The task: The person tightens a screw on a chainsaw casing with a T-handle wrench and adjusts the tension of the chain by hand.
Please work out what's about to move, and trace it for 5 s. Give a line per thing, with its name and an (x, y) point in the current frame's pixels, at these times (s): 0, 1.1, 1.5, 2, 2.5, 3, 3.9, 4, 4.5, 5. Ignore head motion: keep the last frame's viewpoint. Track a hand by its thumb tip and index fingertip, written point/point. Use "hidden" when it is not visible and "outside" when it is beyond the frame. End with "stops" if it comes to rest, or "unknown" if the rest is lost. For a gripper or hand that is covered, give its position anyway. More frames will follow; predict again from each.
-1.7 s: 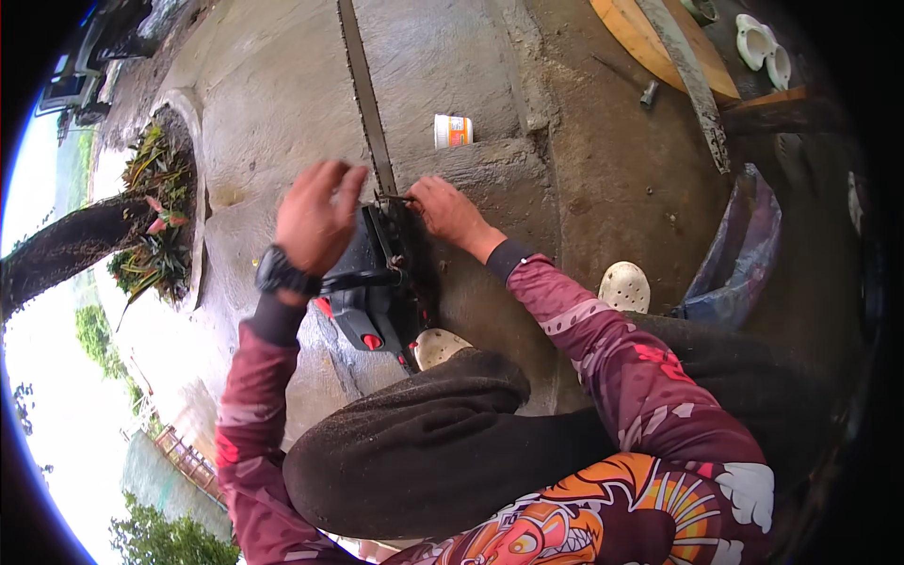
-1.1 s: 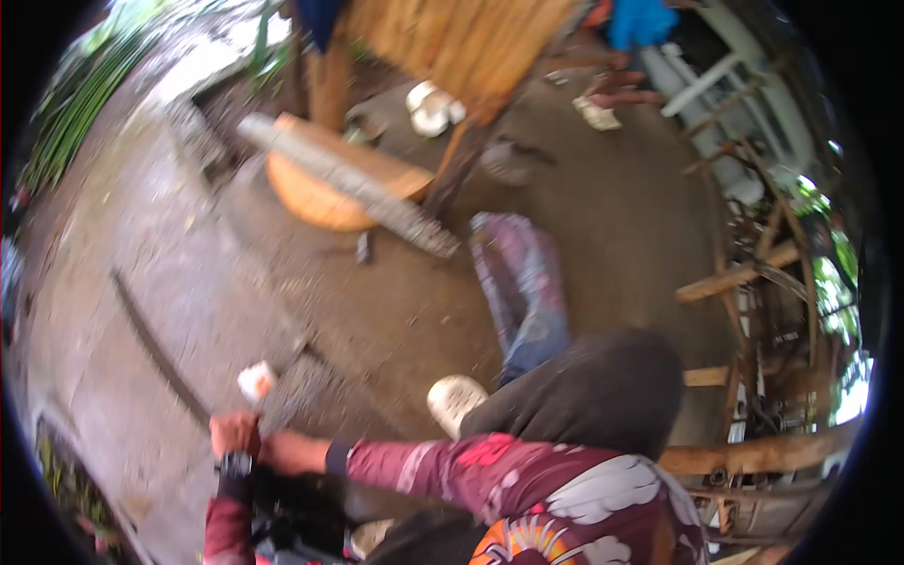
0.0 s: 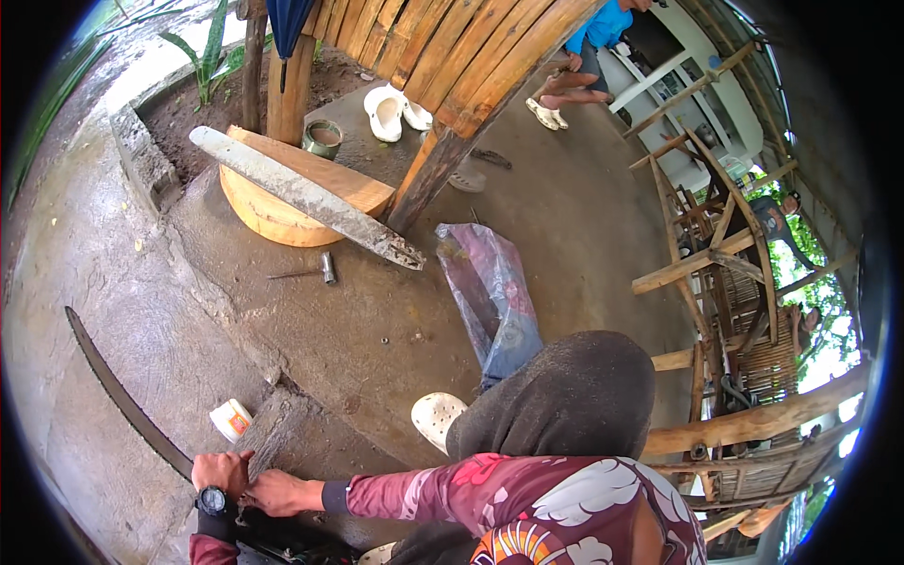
silver T-handle wrench: hidden hidden hidden (248, 488) hidden hidden (266, 514) (267, 512) (247, 501) (249, 497)
left hand: (245, 451)/(230, 467) (252, 454)/(247, 452) (242, 457)/(236, 451) unknown
right hand: (247, 500)/(254, 496) (279, 486)/(285, 478) (275, 491)/(271, 485) (271, 483)/(279, 474) (275, 504)/(277, 495) (287, 522)/(282, 513) (274, 509)/(266, 503) (273, 508)/(265, 502) (265, 505)/(263, 495) (261, 505)/(265, 496)

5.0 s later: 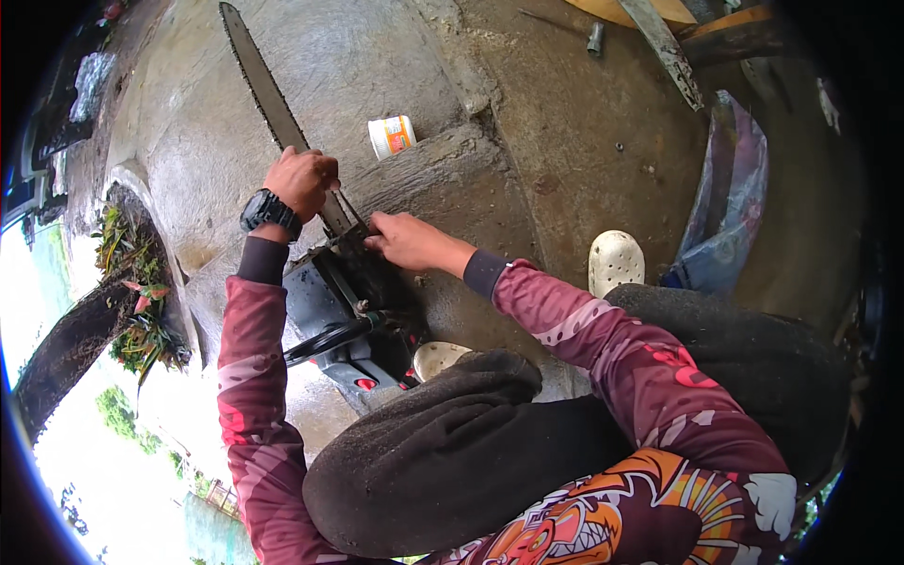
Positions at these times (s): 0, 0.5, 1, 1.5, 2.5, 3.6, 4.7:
silver T-handle wrench: (360, 225) (391, 190) (562, 85) (546, 83) stops
left hand: (328, 180)/(328, 181) (287, 132)/(273, 152) (282, 143)/(278, 159) (275, 156)/(271, 166) (288, 150)/(281, 158) (271, 128)/(263, 138) (281, 150)/(274, 165)
right hand: (368, 239)/(379, 231) (391, 205)/(401, 198) (531, 94)/(541, 97) (574, 96)/(581, 97) (593, 117)/(604, 113) (569, 96)/(579, 97) (523, 80)/(534, 83)

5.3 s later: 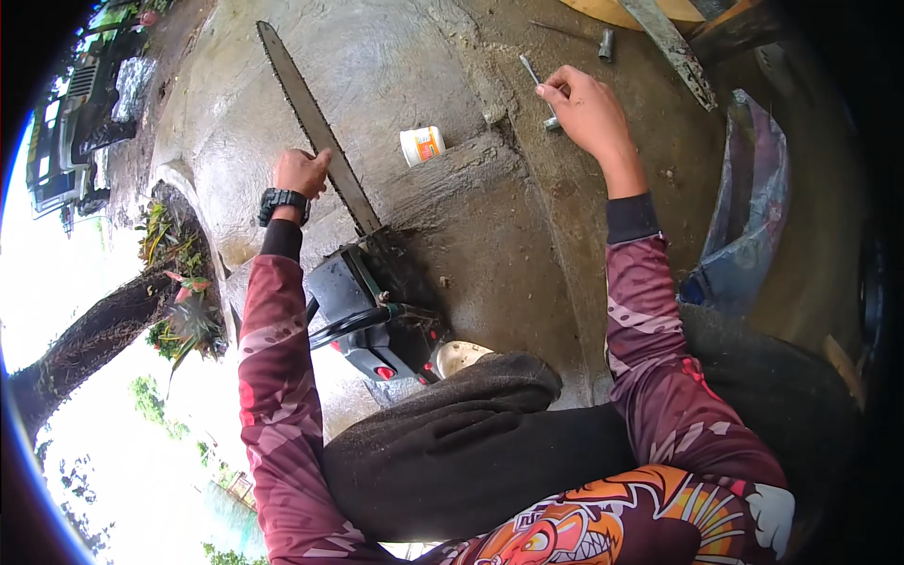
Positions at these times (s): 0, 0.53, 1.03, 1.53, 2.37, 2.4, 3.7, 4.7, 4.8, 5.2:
left hand: (319, 150)/(318, 174) (322, 158)/(318, 174) (316, 154)/(313, 164) (293, 117)/(287, 127) (324, 163)/(324, 178) (323, 162)/(322, 177) (300, 125)/(301, 140) (324, 164)/(320, 186) (322, 166)/(318, 187) (307, 141)/(303, 165)
right hand: (543, 85)/(554, 88) (525, 86)/(538, 86) (528, 89)/(539, 89) (538, 86)/(548, 87) (529, 80)/(540, 79) (528, 79)/(539, 79) (538, 79)/(547, 80) (609, 69)/(616, 73) (603, 86)/(608, 89) (628, 142)/(637, 133)

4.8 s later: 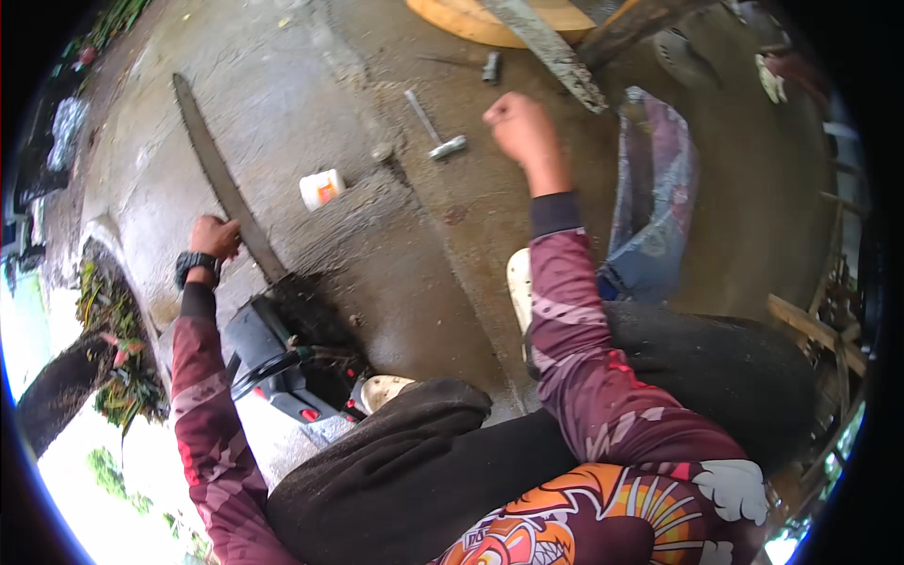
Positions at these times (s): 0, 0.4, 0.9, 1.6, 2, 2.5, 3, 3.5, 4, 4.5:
left hand: (233, 220)/(232, 241) (219, 196)/(217, 220) (220, 187)/(217, 205) (227, 199)/(224, 218) (229, 198)/(231, 219) (209, 190)/(213, 211) (219, 213)/(213, 224) (216, 214)/(211, 227) (230, 215)/(222, 226) (230, 221)/(221, 229)
right hand: (487, 110)/(494, 112) (520, 160)/(530, 150) (482, 157)/(486, 150) (306, 292)/(310, 286) (307, 291)/(311, 285) (311, 287)/(316, 284) (301, 284)/(313, 279) (303, 286)/(312, 280) (309, 286)/(313, 278) (312, 286)/(314, 279)

